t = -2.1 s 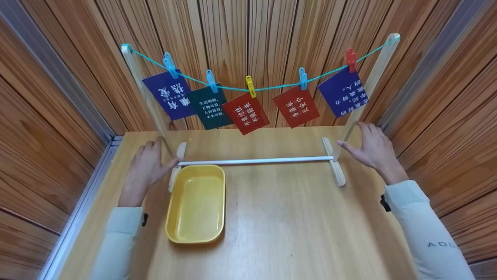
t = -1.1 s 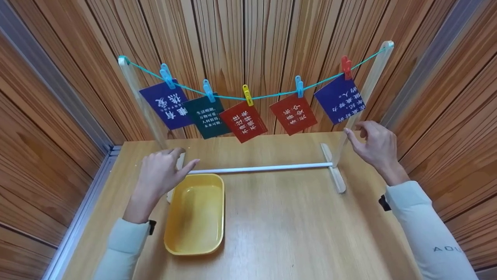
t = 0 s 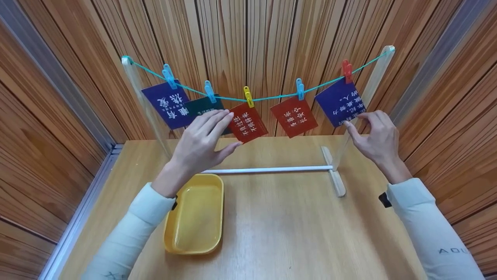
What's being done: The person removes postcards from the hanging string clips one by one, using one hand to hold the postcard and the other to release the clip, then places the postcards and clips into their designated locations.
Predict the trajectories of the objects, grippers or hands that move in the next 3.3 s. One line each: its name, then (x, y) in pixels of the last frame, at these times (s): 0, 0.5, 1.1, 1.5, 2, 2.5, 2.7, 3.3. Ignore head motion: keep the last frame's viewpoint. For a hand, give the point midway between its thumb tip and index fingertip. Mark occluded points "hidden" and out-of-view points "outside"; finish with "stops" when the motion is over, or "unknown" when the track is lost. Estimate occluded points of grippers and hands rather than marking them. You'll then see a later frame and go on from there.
left hand: (241, 131) (257, 113) (284, 101) (304, 90) (322, 78) (343, 69) (347, 68) (356, 64)
right hand: (356, 122) (359, 108) (357, 102) (353, 98) (352, 98) (348, 95) stops

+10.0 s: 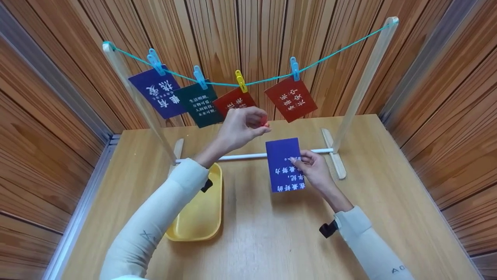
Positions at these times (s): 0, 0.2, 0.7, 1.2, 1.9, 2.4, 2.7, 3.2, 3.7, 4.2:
dark blue postcard with lines of white text: (285, 165) (284, 167) (278, 172) (273, 179) (265, 190) (259, 198) (256, 199) stops
red clothespin: (266, 124) (259, 127) (248, 135) (229, 148) (211, 161) (206, 171) (207, 172) (208, 174) (205, 177) hidden
left hand: (274, 124) (268, 127) (256, 136) (241, 149) (222, 164) (216, 175) (218, 176) (214, 178) (209, 180) (210, 180)
right hand: (295, 157) (293, 160) (288, 164) (282, 171) (273, 183) (268, 190) (265, 191) (263, 194) (266, 197) (267, 198)

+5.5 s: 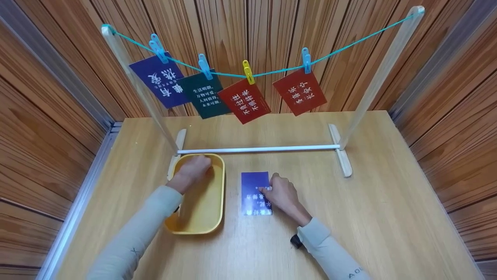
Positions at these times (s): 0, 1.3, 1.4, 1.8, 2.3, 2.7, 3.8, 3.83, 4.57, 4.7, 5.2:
left hand: (210, 171) (214, 167) (214, 166) (216, 166) (221, 153) (229, 147) (251, 124) (252, 123) (267, 104) (270, 100) (284, 79)
right hand: (269, 189) (268, 188) (269, 187) (272, 182) (275, 177) (280, 170) (296, 152) (297, 151) (308, 132) (311, 128) (318, 110)

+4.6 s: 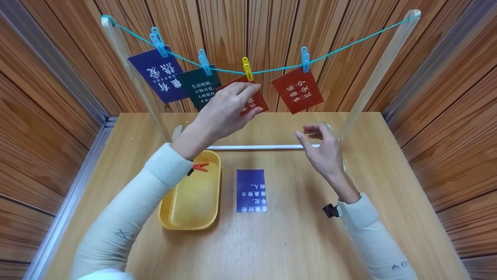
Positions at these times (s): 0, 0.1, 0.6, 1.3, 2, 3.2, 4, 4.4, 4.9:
left hand: (266, 101) (268, 97) (283, 77) (301, 64) (308, 57) (313, 53) (314, 54) (314, 56) (315, 51)
right hand: (304, 131) (307, 126) (316, 108) (315, 87) (311, 77) (304, 80) (305, 82) stops

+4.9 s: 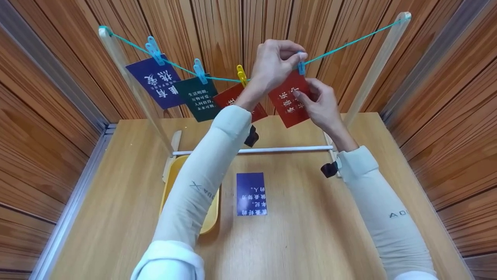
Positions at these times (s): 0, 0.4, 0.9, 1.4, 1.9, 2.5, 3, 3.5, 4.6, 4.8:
red postcard with six white characters: (291, 101) (291, 102) (288, 98) (287, 101) (287, 104) (285, 122) (283, 133) (277, 143) (266, 163) (265, 166)
light blue clothespin: (301, 65) (302, 62) (305, 55) (302, 54) (294, 63) (276, 91) (264, 102) (253, 106) (232, 129) (228, 136)
left hand: (309, 55) (310, 52) (313, 43) (311, 44) (304, 54) (287, 87) (275, 102) (263, 106) (241, 132) (238, 138)
right hand: (298, 87) (298, 89) (294, 86) (294, 90) (295, 92) (294, 113) (292, 123) (285, 136) (275, 156) (274, 158)

